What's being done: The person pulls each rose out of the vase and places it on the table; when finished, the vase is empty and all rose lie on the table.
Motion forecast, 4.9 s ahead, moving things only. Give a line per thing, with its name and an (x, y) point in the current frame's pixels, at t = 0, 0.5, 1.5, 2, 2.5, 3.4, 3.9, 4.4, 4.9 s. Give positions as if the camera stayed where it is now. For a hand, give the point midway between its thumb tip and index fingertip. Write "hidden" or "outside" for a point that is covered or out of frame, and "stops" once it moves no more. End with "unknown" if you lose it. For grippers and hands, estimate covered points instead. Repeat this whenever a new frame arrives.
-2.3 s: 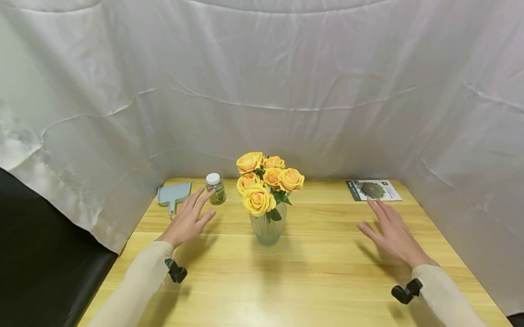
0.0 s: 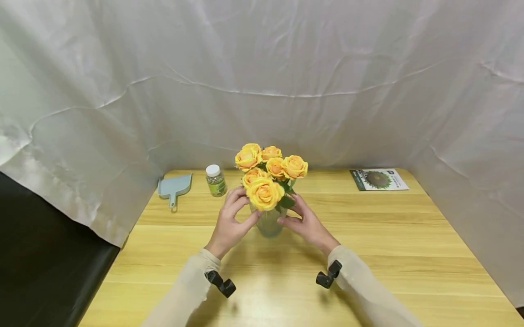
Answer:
yellow rose: (248, 157) (248, 157) (241, 143) (226, 143) (224, 144) (228, 156) (237, 156) (222, 144) (178, 121)
yellow rose: (253, 177) (253, 175) (239, 165) (231, 166) (229, 166) (242, 174) stops
left hand: (262, 207) (262, 194) (246, 174) (243, 172) (238, 171) (238, 174) (247, 174) (236, 160) (196, 132)

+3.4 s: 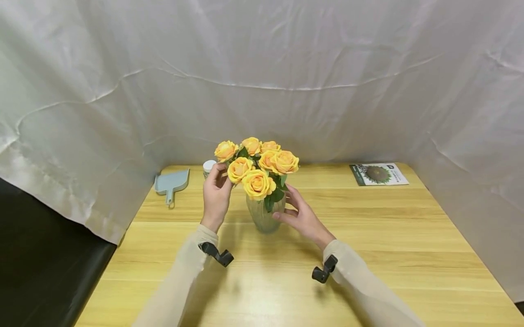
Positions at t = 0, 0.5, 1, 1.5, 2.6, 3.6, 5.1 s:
yellow rose: (226, 152) (234, 152) (219, 139) (173, 116) (132, 201) (152, 224) (150, 220)
left hand: (236, 171) (245, 170) (234, 156) (192, 127) (136, 201) (154, 218) (211, 184)

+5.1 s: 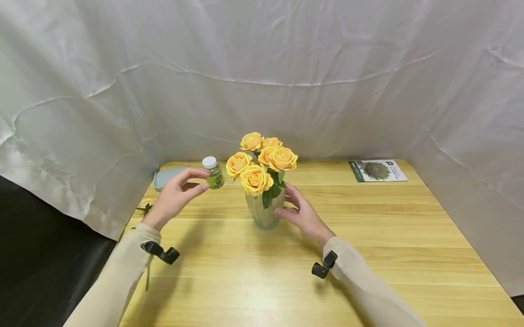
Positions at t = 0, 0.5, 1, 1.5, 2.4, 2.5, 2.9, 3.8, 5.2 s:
yellow rose: (239, 164) (239, 164) (242, 164) (245, 161) (276, 161) (276, 160) (274, 159) (226, 112) (176, 205)
clear glass vase: (265, 208) (265, 209) (266, 208) (270, 206) (292, 206) stops
left hand: (210, 181) (247, 178) (252, 176) (256, 172) (287, 173) (287, 172) (285, 170) (242, 123) (182, 203)
right hand: (279, 195) (279, 195) (272, 192) (277, 191) (304, 191) stops

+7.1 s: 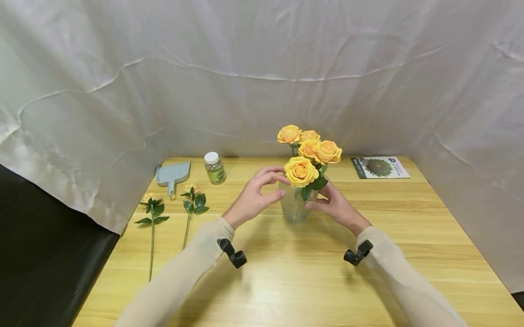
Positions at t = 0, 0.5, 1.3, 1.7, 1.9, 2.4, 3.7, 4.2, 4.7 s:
yellow rose: (300, 172) (300, 170) (239, 121) (192, 110) (204, 132) (228, 189) (228, 196) stops
left hand: (288, 188) (304, 184) (260, 140) (215, 129) (217, 147) (233, 197) (238, 187) (276, 168) (296, 157)

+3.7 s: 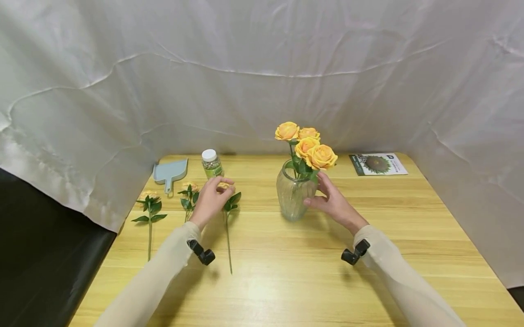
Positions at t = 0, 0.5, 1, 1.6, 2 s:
yellow rose: (287, 133) (287, 133) (288, 132) (275, 110) hidden
left hand: (236, 185) (274, 166) (294, 154) (281, 131) unknown

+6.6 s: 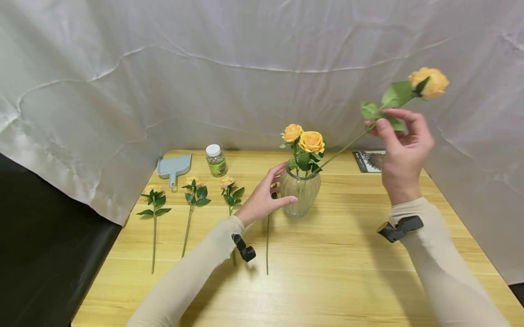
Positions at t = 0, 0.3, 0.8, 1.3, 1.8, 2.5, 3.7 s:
yellow rose: (407, 96) (444, 91) (358, 173) (345, 200) (340, 196) (339, 201) (339, 201)
right hand: (382, 115) (417, 111) (359, 177) (347, 203) (340, 200) (347, 182) (308, 174)

